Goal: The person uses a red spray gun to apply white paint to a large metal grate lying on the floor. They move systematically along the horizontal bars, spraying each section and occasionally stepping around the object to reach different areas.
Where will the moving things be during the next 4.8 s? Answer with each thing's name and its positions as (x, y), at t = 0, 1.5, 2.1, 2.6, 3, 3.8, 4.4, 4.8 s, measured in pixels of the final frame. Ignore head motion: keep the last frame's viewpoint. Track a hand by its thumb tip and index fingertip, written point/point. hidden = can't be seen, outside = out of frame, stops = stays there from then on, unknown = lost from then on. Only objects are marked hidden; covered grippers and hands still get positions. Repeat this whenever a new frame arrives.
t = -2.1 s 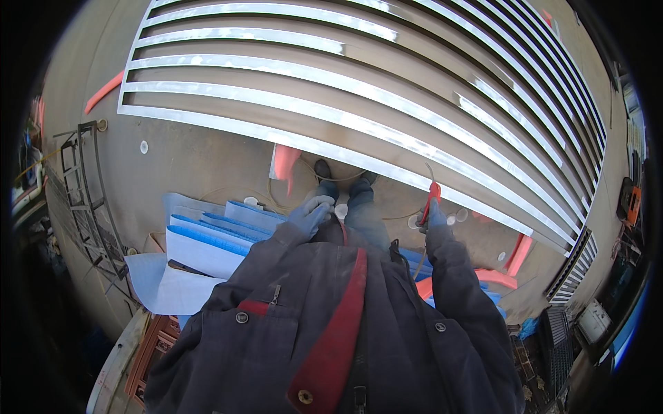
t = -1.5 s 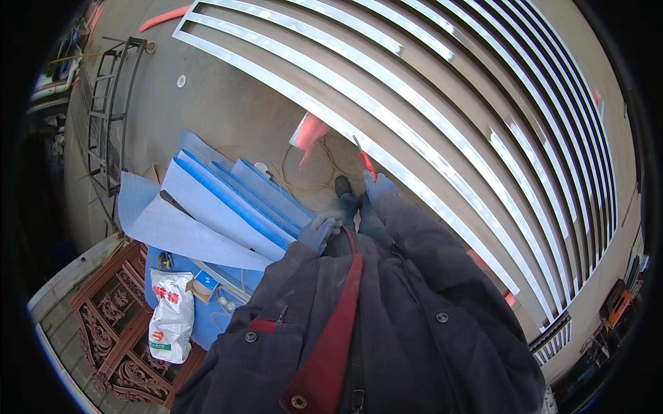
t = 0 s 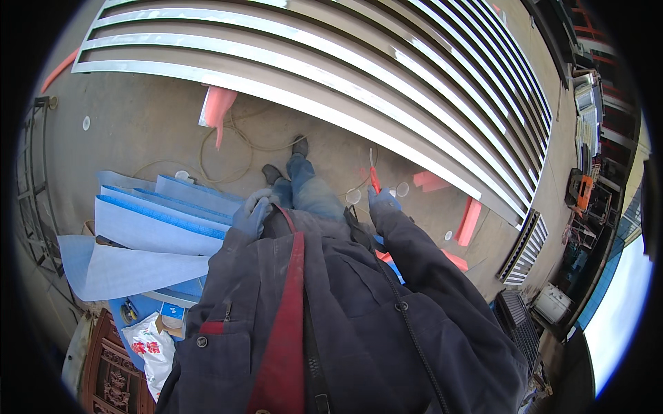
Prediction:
red air spray gun with hose: (375, 180) (428, 130) (406, 116) (439, 101) (458, 121) (404, 52) (401, 26) (450, 59)
left hand: (264, 199)/(269, 192) (329, 103)/(329, 105) (338, 89)/(338, 90) (299, 49)/(305, 54) (310, 49)/(313, 53) (358, 63)/(357, 69) (314, 38)/(314, 43) (312, 40)/(313, 46)
right hand: (370, 189)/(381, 195) (421, 126)/(409, 136) (410, 119)/(397, 130) (438, 97)/(423, 106) (460, 117)/(447, 124) (403, 52)/(393, 64) (400, 24)/(388, 35) (452, 56)/(439, 60)

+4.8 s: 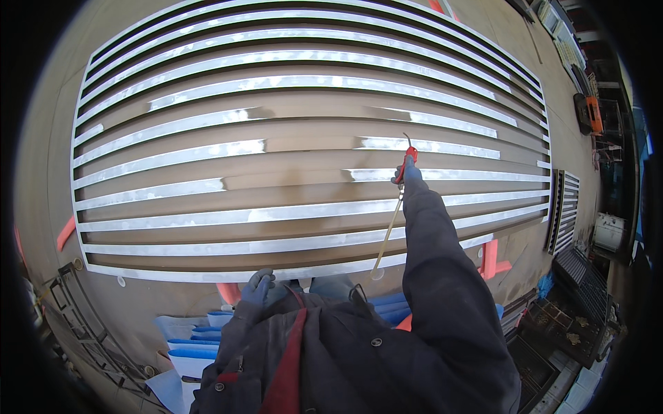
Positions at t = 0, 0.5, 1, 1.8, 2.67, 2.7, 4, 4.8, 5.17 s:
red air spray gun with hose: (411, 156) (322, 147) (395, 126) (267, 106) (382, 68) (390, 68) (306, 27) outside (429, 23)
left hand: (266, 278)/(270, 272) (285, 273)/(286, 268) (263, 277)/(266, 272) (265, 244)/(264, 245) (234, 133)/(219, 132) (235, 131)/(220, 131) (235, 131)/(227, 127) stops
right hand: (411, 153)/(400, 164) (318, 147)/(314, 166) (391, 120)/(380, 134) (265, 110)/(267, 128) (378, 66)/(372, 81) (388, 64)/(382, 78) (302, 28)/(300, 43) outside/(368, 10) (423, 21)/(417, 29)

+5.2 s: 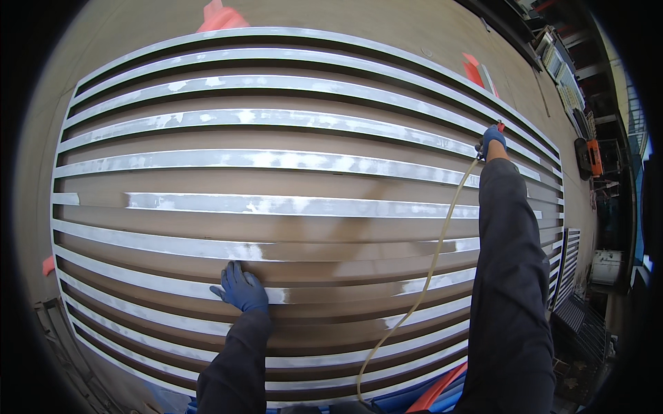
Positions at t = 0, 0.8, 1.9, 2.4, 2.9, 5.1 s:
red air spray gun with hose: (499, 128) (360, 72) (433, 117) (239, 103) (268, 133) (448, 119)
right hand: (494, 124)/(483, 134) (356, 70)/(349, 91) (427, 109)/(423, 121) (234, 107)/(233, 130) (267, 139)/(268, 160) (418, 110)/(406, 128)

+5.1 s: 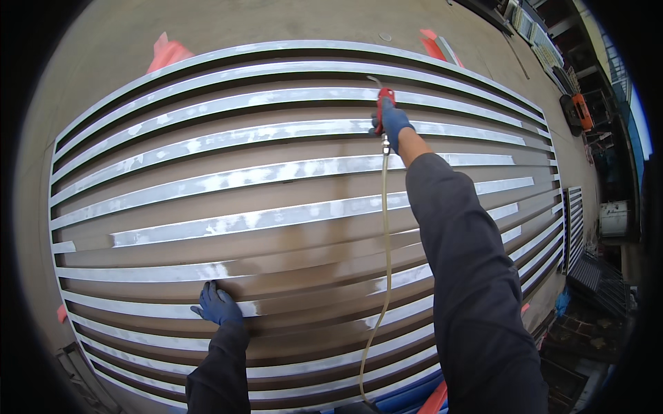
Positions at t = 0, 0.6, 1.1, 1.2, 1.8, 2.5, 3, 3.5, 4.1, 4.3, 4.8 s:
red air spray gun with hose: (385, 99) (464, 101) (293, 87) (383, 93) (251, 117) (207, 221) (373, 393) (384, 404) outside outside outside
left hand: (218, 291)/(212, 283) (219, 292)/(212, 283) (220, 291)/(213, 283) (221, 291)/(213, 283) (222, 291)/(215, 283) (224, 290)/(214, 282) (230, 327)/(220, 315) outside outside outside outside
right hand: (350, 99)/(343, 120) (463, 94)/(453, 108) (298, 90)/(294, 113) (377, 92)/(366, 109) (246, 111)/(244, 136) (209, 227)/(204, 238) (376, 405)/(369, 394) (387, 412)/(383, 411) outside outside outside

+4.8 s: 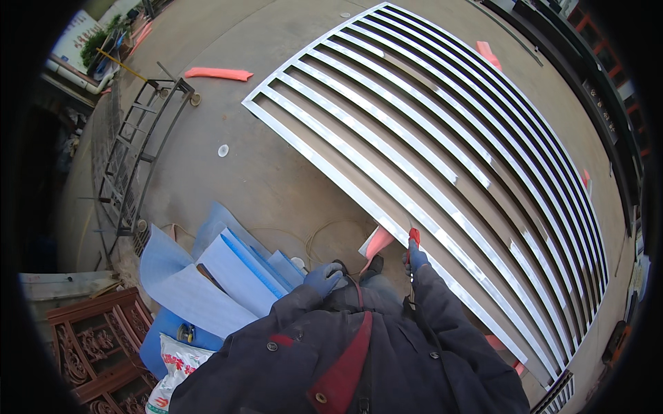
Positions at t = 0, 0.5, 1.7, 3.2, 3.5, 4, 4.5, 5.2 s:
red air spray gun with hose: (413, 238) (372, 183) (457, 247) (332, 170) (380, 203) (450, 256) (435, 230) (477, 248)
left hand: (340, 274)/(340, 268) (329, 254)/(328, 251) (348, 225)/(347, 224) (322, 254)/(322, 251) (343, 273)/(341, 270) (389, 282)/(388, 279) (373, 273)/(369, 270) (357, 218)/(358, 218)
right hand: (412, 239)/(404, 256) (370, 186)/(367, 206) (455, 243)/(437, 253) (330, 176)/(329, 200) (385, 208)/(372, 223) (452, 257)/(438, 267) (437, 231)/(424, 242) (480, 243)/(465, 250)

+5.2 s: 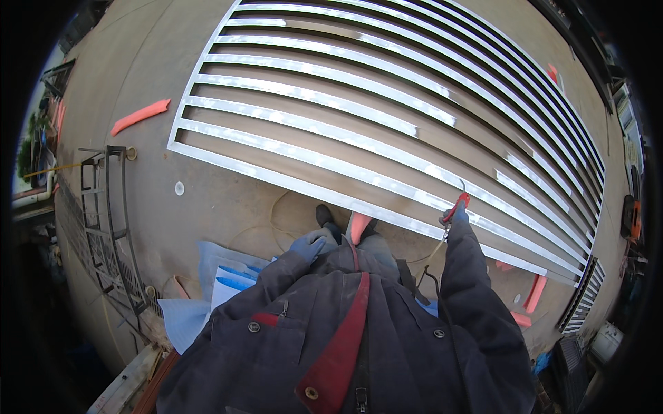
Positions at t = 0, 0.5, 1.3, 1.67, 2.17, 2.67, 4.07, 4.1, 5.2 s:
red air spray gun with hose: (462, 202) (390, 161) (328, 141) (375, 143) (412, 139) (431, 155) (249, 118) (247, 121) (270, 139)
left hand: (324, 239)/(325, 235) (337, 236)/(334, 232) (360, 195)/(369, 198) (375, 191)/(380, 199) (353, 200)/(359, 203) (325, 207)/(328, 209) (257, 233)/(261, 232) (257, 233)/(261, 232) (269, 234)/(273, 234)
right hand: (463, 197)/(449, 207) (392, 164)/(386, 181) (329, 148)/(329, 164) (373, 147)/(361, 167) (418, 140)/(401, 153) (438, 158)/(418, 166) (246, 120)/(235, 141) (245, 121)/(236, 142) (274, 137)/(265, 157)

